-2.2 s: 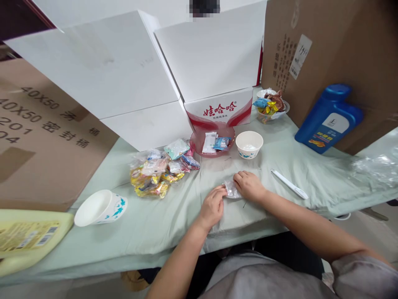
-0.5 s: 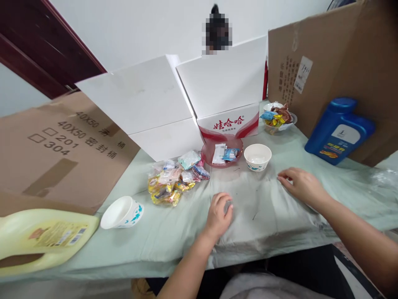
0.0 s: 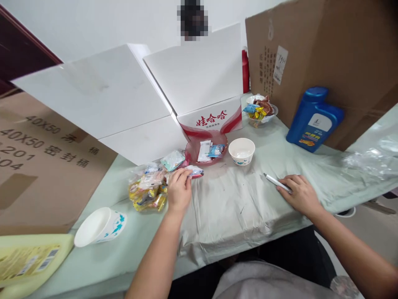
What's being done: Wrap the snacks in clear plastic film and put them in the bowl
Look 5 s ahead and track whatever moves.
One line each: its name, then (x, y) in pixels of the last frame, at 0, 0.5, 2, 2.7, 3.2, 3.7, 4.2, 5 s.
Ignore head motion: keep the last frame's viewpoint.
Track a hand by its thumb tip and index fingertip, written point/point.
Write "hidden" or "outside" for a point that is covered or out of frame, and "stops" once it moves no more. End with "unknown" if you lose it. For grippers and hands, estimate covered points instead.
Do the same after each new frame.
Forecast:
white pen-shaped knife: (277, 184) (243, 196) (271, 186) stops
blue and red snack packets: (193, 171) (227, 196) (238, 199) (230, 198) (229, 202) (229, 202) (236, 200) (207, 148)
clear plastic film: (193, 170) (227, 193) (237, 198) (219, 199) (221, 196) (224, 199) (231, 214) (231, 214)
left hand: (191, 177)/(195, 172) (222, 205)/(221, 196) (233, 204)/(233, 194) (200, 209)/(202, 197) (197, 184)/(198, 180) (216, 226)/(218, 226) (234, 207)/(238, 188) (207, 155)/(207, 141)
right hand: (278, 186)/(279, 182) (245, 200)/(238, 195) (250, 197)/(243, 196) (248, 205)/(245, 194) (243, 181)/(238, 180) (250, 208)/(247, 209) (250, 194)/(246, 192) (249, 196)/(248, 195)

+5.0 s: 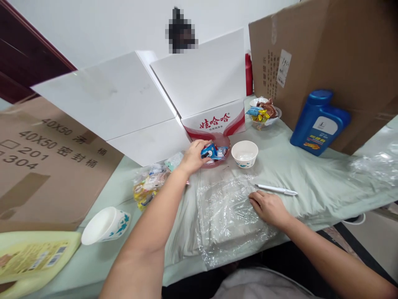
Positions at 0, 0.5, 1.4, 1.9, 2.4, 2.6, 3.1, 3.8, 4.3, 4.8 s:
clear plastic film: (231, 216) (230, 214) (226, 214) (220, 206) (226, 206) (225, 208) (223, 209) (227, 205) (224, 204) (240, 220)
left hand: (209, 158)/(210, 144) (211, 197)/(213, 192) (193, 235)/(195, 236) (192, 206)/(188, 200) (221, 220)/(223, 203) (221, 220)/(223, 202) (200, 233)/(201, 221) (198, 204)/(199, 202) (213, 212)/(214, 200) (235, 233)/(236, 217)
right hand: (252, 199)/(250, 199) (251, 200)/(250, 200) (269, 225)/(264, 225) (246, 188)/(245, 188) (252, 182)/(252, 181) (239, 200)/(237, 189) (255, 226)/(248, 211) (257, 194)/(257, 193) (241, 226)/(235, 201) (271, 236)/(260, 236)

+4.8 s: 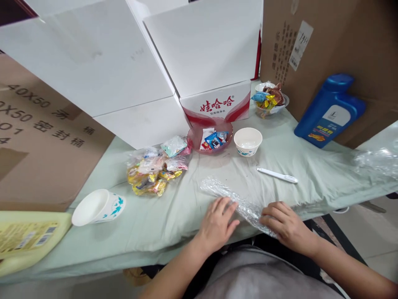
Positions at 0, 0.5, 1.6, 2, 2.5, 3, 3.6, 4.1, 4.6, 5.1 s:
clear plastic film: (241, 206) (234, 193) (229, 190) (231, 197) (227, 186) (229, 185) (226, 186) (248, 139) (249, 144) (249, 144)
left hand: (233, 218)/(236, 203) (232, 221)/(238, 211) (223, 194)/(227, 193) (229, 198)/(232, 196) (219, 196)/(227, 194) (221, 194)/(228, 188) (219, 190)/(226, 185) (247, 141)/(248, 140) (189, 151)/(188, 147) (176, 141)/(173, 139)
right hand: (270, 222)/(259, 221) (236, 186)/(231, 187) (230, 191)/(227, 183) (241, 214)/(234, 213) (228, 179)/(229, 180) (232, 176)/(229, 172) (237, 181)/(235, 183) (238, 188)/(238, 190) (239, 187)/(239, 190) (238, 184)/(238, 188)

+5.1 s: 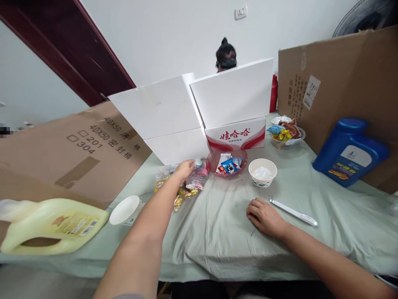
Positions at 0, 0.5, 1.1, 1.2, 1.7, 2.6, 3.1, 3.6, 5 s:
white pen-shaped knife: (294, 213) (294, 213) (258, 215) (239, 220) (281, 211) stops
mint green and blue snack packets: (197, 164) (222, 186) (238, 212) (237, 210) (239, 213) (239, 217) (233, 220) (234, 221) (238, 218)
clear plastic film: (197, 164) (222, 186) (238, 214) (236, 212) (238, 213) (238, 225) (235, 217) (233, 235) (231, 222)
left hand: (197, 163)/(195, 161) (208, 195)/(216, 189) (234, 227)/(233, 223) (230, 225)/(231, 225) (238, 229)/(230, 205) (237, 242)/(240, 228) (201, 227)/(209, 230) (222, 251)/(227, 254) (231, 226)/(237, 209)
right hand: (249, 214)/(249, 218) (250, 219)/(249, 220) (264, 219)/(256, 212) (254, 225)/(245, 219) (262, 214)/(257, 203) (243, 228)/(233, 218) (274, 209)/(268, 205) (255, 247)/(253, 250) (251, 217)/(242, 206)

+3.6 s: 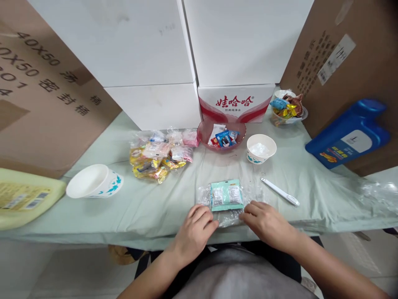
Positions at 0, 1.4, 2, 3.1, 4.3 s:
mint green and blue snack packets: (226, 195) (228, 191) (203, 166) (210, 130) (210, 130)
clear plastic film: (227, 209) (228, 199) (228, 199) (225, 193) (230, 192)
left hand: (214, 223)/(218, 225) (222, 200)/(229, 184) (201, 161)/(198, 164) (205, 218)/(210, 206) (198, 183)/(196, 178)
right hand: (246, 218)/(243, 220) (242, 191)/(234, 181) (235, 196)/(234, 182) (233, 196)/(234, 180) (259, 188)/(256, 183)

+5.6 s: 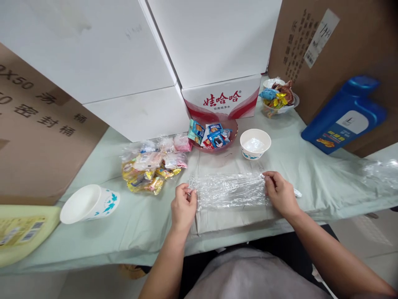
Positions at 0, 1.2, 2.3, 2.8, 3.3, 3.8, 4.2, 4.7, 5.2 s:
clear plastic film: (229, 190) (233, 191) (232, 195) (233, 195) (235, 195) (238, 198) (246, 209) (238, 203) (236, 203)
left hand: (193, 191)/(188, 186) (201, 191)/(198, 178) (198, 211)/(202, 208) (199, 190)/(198, 189) (210, 193)/(211, 191) (226, 206)/(227, 194) (247, 239)/(255, 219) (240, 220)/(238, 211) (236, 219)/(234, 221)
right hand: (266, 177)/(262, 175) (265, 181)/(262, 175) (271, 213)/(269, 216) (269, 190)/(267, 192) (267, 189)/(267, 190) (275, 198)/(273, 200) (264, 214)/(259, 212) (231, 182)/(230, 180) (229, 187)/(225, 183)

